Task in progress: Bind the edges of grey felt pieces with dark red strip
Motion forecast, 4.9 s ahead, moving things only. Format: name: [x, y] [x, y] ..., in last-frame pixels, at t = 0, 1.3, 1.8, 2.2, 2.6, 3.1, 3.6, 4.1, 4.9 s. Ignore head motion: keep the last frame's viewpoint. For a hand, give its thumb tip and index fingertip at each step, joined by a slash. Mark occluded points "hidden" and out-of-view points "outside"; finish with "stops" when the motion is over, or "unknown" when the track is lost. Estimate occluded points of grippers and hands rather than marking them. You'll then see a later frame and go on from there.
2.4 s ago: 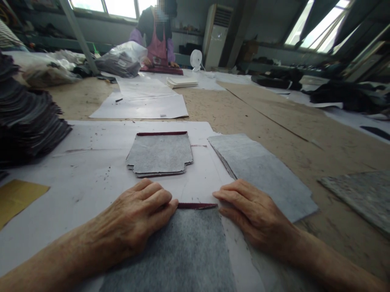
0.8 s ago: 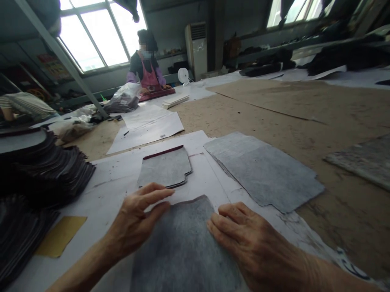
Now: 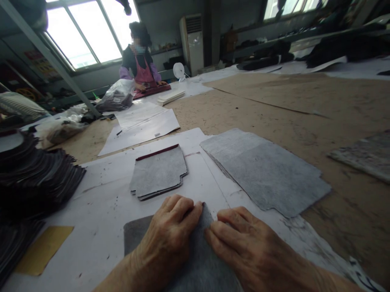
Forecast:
grey felt piece with dark red backing: [194, 264] [183, 275] [181, 277] [174, 281] [161, 283] [146, 282] [146, 280] [142, 275] [140, 280]
left hand: [192, 217]/[207, 206] [170, 224]/[186, 218] [172, 225]/[187, 218] [163, 227]/[177, 223] [145, 232]/[160, 226] [142, 232]/[154, 231] [127, 238]/[142, 239] [121, 234]/[136, 236] [103, 252]/[119, 260]
right hand: [225, 249]/[210, 250] [226, 226]/[203, 217] [213, 193]/[207, 198] [195, 225]/[184, 222] [190, 226]/[173, 216] [163, 232]/[158, 225] [164, 231]/[151, 222] [148, 235]/[144, 232] [150, 231]/[136, 226]

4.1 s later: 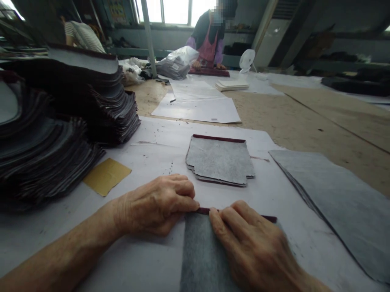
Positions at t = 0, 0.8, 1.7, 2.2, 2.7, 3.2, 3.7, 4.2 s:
grey felt piece with dark red backing: [213, 266] [216, 271] [215, 267] [215, 274] [221, 269] [210, 229] [224, 219] [218, 162]
left hand: [186, 207]/[199, 217] [172, 217]/[186, 234] [168, 220]/[183, 235] [166, 219]/[181, 236] [190, 212]/[191, 216] [198, 198]/[193, 207] [199, 172]/[184, 184] [202, 132]/[204, 137]
right hand: [226, 228]/[209, 218] [225, 224]/[204, 208] [224, 218]/[191, 207] [222, 222]/[189, 213] [228, 213]/[228, 217] [233, 206]/[237, 218] [273, 183]/[279, 192] [245, 136]/[247, 140]

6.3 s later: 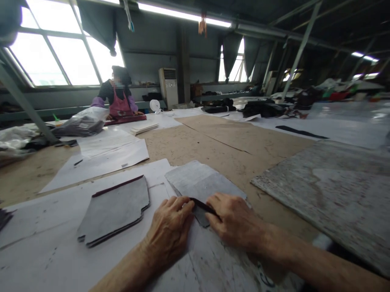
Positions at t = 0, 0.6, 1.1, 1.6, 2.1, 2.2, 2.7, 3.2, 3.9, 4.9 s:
grey felt piece with dark red backing: [210, 193] [203, 208] [194, 226] outside outside outside outside outside outside outside
left hand: [190, 215]/[197, 208] [190, 215]/[194, 210] [162, 202]/[174, 221] [93, 289]/[102, 286] [81, 273]/[109, 248] [80, 263]/[104, 249] [110, 254]/[128, 238] [109, 263]/[127, 251] [103, 269]/[123, 257] [135, 247]/[148, 235]

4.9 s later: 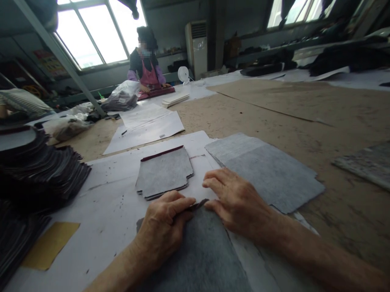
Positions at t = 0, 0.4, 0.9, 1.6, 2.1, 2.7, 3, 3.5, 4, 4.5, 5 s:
grey felt piece with dark red backing: [195, 255] [194, 255] [200, 253] [200, 250] [201, 254] [196, 261] [193, 266] [181, 276] [169, 269] [163, 263] [164, 268]
left hand: [188, 210]/[200, 203] [186, 211]/[205, 203] [184, 220]/[205, 202] [185, 226]/[208, 201] [188, 225]/[208, 201] [181, 221]/[196, 211] [183, 225]/[197, 215] [151, 220]/[168, 215] [155, 225]/[168, 221] [136, 230]/[154, 224] [146, 236]/[151, 235]
right hand: [207, 198]/[201, 191] [229, 217]/[213, 211] [230, 218]/[213, 210] [229, 216]/[212, 208] [230, 210]/[211, 201] [228, 207]/[210, 200] [222, 200]/[207, 199] [203, 217]/[186, 208] [180, 217]/[174, 216] [176, 223]/[167, 216] [170, 225]/[158, 217]

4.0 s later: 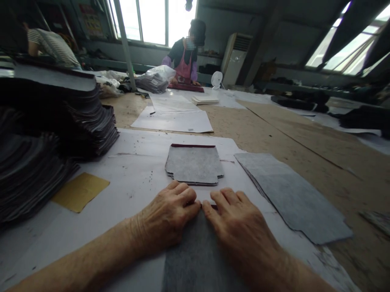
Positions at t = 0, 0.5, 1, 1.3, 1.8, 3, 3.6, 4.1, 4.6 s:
grey felt piece with dark red backing: [201, 255] [199, 248] [200, 253] [196, 250] [200, 249] [202, 250] [208, 255] [204, 251] [199, 252]
left hand: [190, 210]/[200, 212] [171, 209]/[188, 210] [180, 218]/[183, 219] [174, 212]/[183, 213] [176, 207]/[186, 205] [175, 222]/[177, 227] [176, 223]/[181, 226] [181, 215]/[187, 199] [184, 212]/[189, 210]
right hand: [218, 212]/[208, 209] [215, 216]/[201, 206] [210, 216]/[193, 204] [203, 215]/[190, 211] [213, 216]/[202, 213] [210, 214]/[187, 200] [208, 207]/[205, 204] [212, 210]/[207, 220] unknown

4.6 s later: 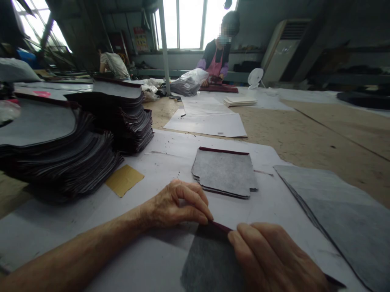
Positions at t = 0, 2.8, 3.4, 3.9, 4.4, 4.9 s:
grey felt piece with dark red backing: [224, 272] [216, 170] [217, 172] [219, 171] stops
grey felt piece with dark red backing: [347, 227] [347, 227] [347, 227] [379, 239] [387, 243] [349, 227]
left hand: [210, 222]/[215, 221] [240, 175]/[241, 175] [240, 177]/[239, 172] [253, 178]/[253, 173] [334, 237]/[337, 239] [355, 281]/outside

